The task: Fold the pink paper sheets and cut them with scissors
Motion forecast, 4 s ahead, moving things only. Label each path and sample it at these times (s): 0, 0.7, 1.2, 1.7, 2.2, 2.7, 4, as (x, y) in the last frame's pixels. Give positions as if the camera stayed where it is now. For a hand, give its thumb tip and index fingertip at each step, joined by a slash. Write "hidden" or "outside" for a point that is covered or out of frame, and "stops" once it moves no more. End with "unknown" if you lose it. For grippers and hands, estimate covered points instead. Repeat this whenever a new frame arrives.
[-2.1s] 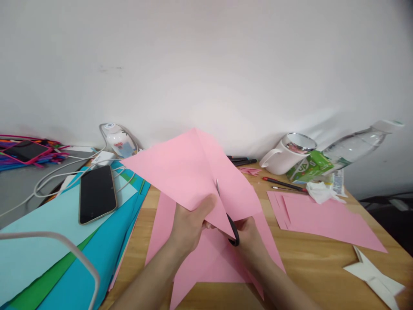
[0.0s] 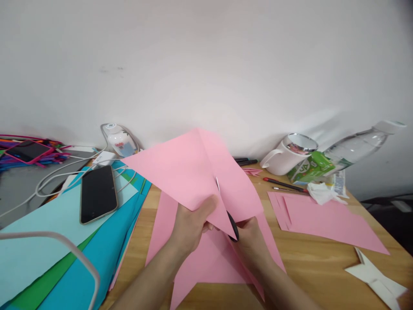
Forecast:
folded pink paper sheet: (198, 172) (198, 171) (117, 154) (192, 197) (208, 223) (225, 192) (232, 169)
black-handled scissors: (228, 216) (228, 215) (213, 222) (276, 189) (261, 198) (258, 200) (261, 204)
left hand: (220, 200)/(213, 207) (222, 200)/(212, 207) (178, 175)/(169, 183) (199, 236)/(182, 252) unknown
right hand: (215, 219)/(213, 204) (216, 217)/(214, 212) (205, 248)/(202, 220) (282, 178)/(269, 177) (249, 205)/(248, 190) (247, 192)/(245, 188) (249, 191)/(256, 181)

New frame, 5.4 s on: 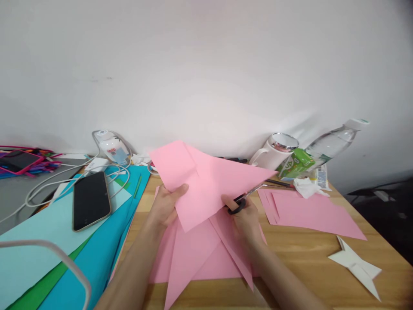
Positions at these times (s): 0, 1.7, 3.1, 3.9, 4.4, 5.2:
folded pink paper sheet: (203, 181) (216, 173) (225, 164) (188, 167) (184, 173) (189, 177)
black-handled scissors: (240, 201) (248, 194) (233, 205) (206, 234) (204, 228) (208, 228)
left hand: (191, 185)/(187, 175) (189, 178)/(182, 178) (209, 181)/(201, 180) (197, 170)/(190, 172) (195, 176)/(191, 192) (196, 179)/(193, 203)
right hand: (225, 195)/(230, 194) (224, 198)/(232, 198) (213, 192)/(221, 191) (189, 264)/(195, 247) (186, 250)/(197, 229) (194, 239)/(203, 223)

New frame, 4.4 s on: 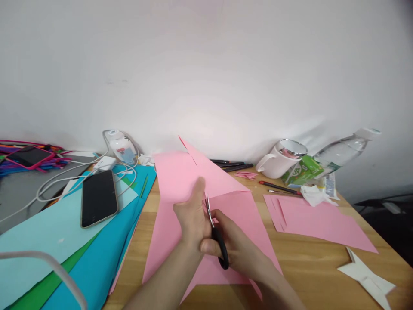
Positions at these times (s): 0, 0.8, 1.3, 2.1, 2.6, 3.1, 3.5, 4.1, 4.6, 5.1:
folded pink paper sheet: (194, 174) (199, 178) (197, 176) (197, 176) (197, 176) (198, 176) (199, 177) stops
left hand: (205, 178)/(200, 193) (206, 180)/(201, 204) (205, 181)/(203, 206) (205, 181)/(200, 204) (204, 182)/(198, 205) unknown
right hand: (197, 251)/(206, 231) (206, 240)/(212, 225) (209, 240)/(214, 224) (206, 242)/(213, 225) (206, 241)/(213, 225) (210, 246)/(215, 224) (213, 244)/(215, 223) (211, 242)/(215, 224) (208, 240)/(214, 224) (206, 237)/(214, 226)

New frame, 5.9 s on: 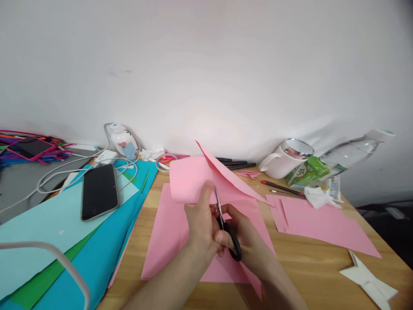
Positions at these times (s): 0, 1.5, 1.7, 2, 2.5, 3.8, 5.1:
folded pink paper sheet: (206, 177) hidden (197, 191) (197, 191) (197, 189) (196, 185) (197, 185)
right hand: (211, 237)/(217, 219) (216, 235)/(219, 222) (216, 235)/(222, 224) (216, 236)/(222, 227) (215, 234)/(221, 228) (209, 234)/(223, 225) (215, 235)/(220, 222)

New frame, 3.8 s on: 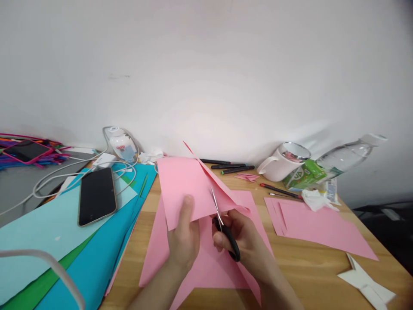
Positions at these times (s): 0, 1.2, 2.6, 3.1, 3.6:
folded pink paper sheet: (195, 189) (196, 189) (201, 188) (201, 188) (205, 189)
black-handled scissors: (221, 225) (225, 227) (229, 226) stops
left hand: (188, 196)/(188, 186) (201, 202)/(187, 193) (208, 206)/(194, 191) (207, 205)/(195, 194) (207, 207)/(200, 197)
right hand: (208, 240)/(222, 230) (214, 241)/(219, 227) (215, 239)/(222, 229) (215, 241)/(227, 239) (215, 238)/(222, 228)

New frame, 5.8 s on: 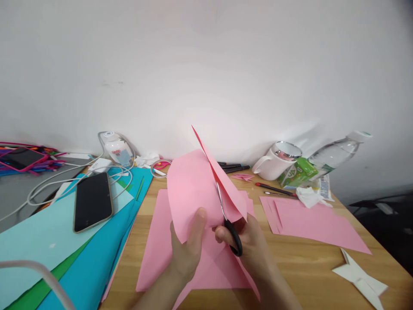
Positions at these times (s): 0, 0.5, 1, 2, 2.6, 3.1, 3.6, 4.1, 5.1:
folded pink paper sheet: (201, 189) (202, 187) (203, 184) hidden (228, 180) (217, 172) (218, 170) (219, 166) (202, 202)
black-handled scissors: (226, 221) (226, 221) (224, 223) (227, 230) (235, 228) (220, 247) (234, 251) (277, 224) (272, 271)
right hand: (209, 232)/(221, 236) (209, 231)/(223, 240) (206, 231)/(217, 241) (228, 241)/(211, 205) (225, 232)/(222, 221) (214, 269)/(217, 245) (222, 281)/(226, 244) (266, 213)/(273, 213) (283, 290)/(241, 244)

